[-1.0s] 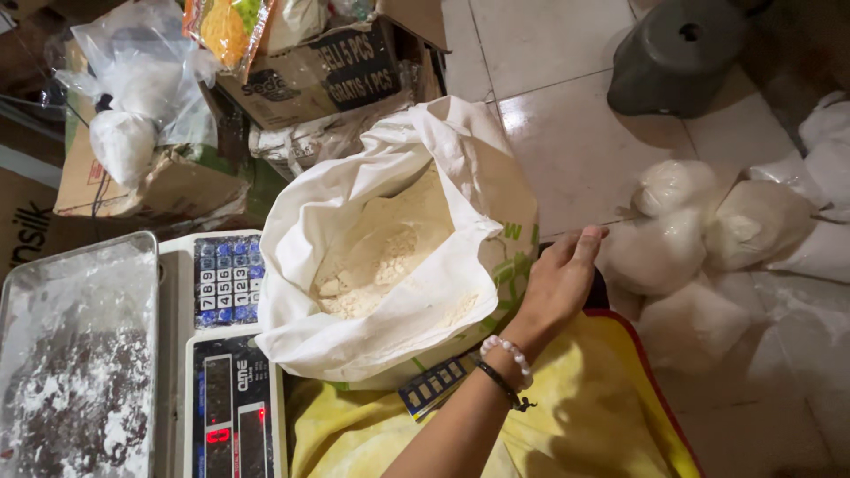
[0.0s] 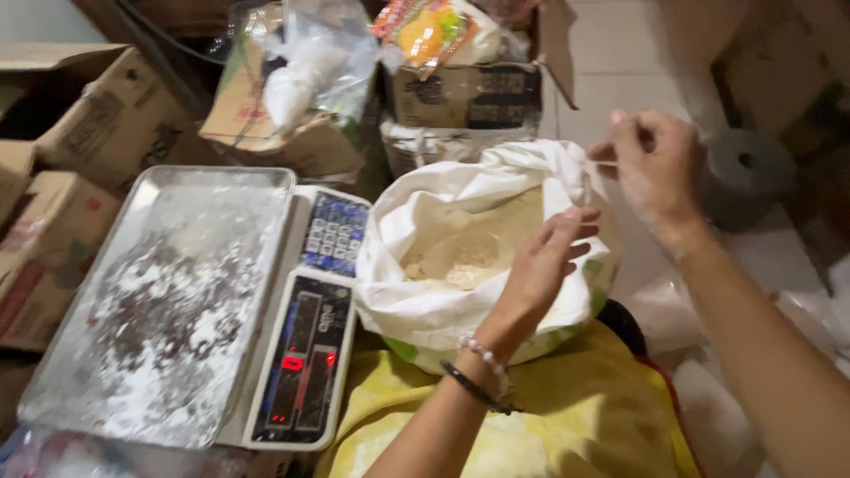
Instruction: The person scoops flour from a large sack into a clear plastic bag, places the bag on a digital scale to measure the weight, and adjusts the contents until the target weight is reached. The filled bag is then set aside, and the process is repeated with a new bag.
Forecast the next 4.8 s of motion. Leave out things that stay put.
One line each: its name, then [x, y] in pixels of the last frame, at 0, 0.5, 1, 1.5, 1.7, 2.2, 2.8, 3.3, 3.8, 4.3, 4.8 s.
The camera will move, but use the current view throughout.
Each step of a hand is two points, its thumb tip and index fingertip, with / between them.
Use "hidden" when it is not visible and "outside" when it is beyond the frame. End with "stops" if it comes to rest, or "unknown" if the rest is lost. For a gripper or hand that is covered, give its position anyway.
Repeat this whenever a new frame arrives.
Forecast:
left hand: [569, 217]/[592, 217] [288, 285]/[317, 265] outside outside outside outside outside outside outside outside outside
right hand: [615, 116]/[604, 142] [299, 227]/[318, 240] outside outside outside outside outside outside outside outside outside

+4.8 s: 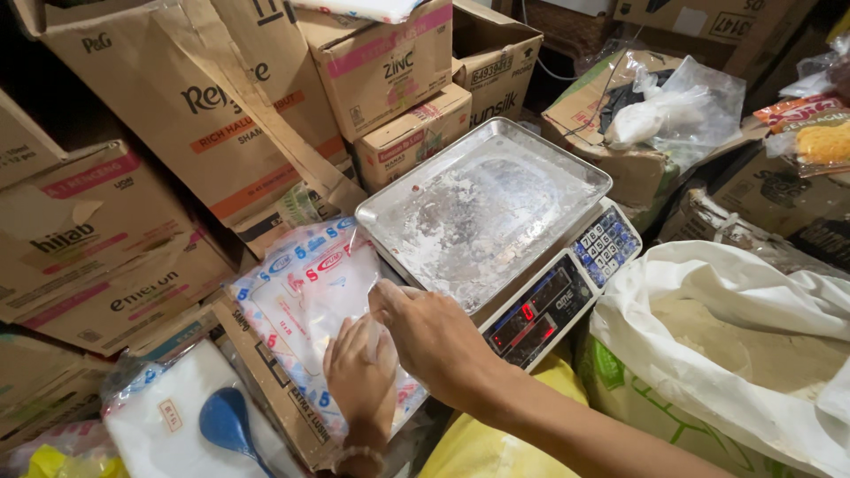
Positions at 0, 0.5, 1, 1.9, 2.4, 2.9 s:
empty clear plastic bag: [361, 308] [377, 341] [392, 336] [396, 312] [411, 294] [481, 262]
left hand: [384, 337]/[373, 322] [370, 348]/[366, 332] [392, 351]/[368, 323] [380, 341]/[344, 307] [379, 341]/[344, 311] [384, 359]/[345, 307]
right hand: [396, 322]/[391, 311] [413, 298]/[401, 292] [384, 284]/[380, 279] [408, 240]/[399, 232] [428, 205]/[417, 199] [495, 109]/[496, 116]

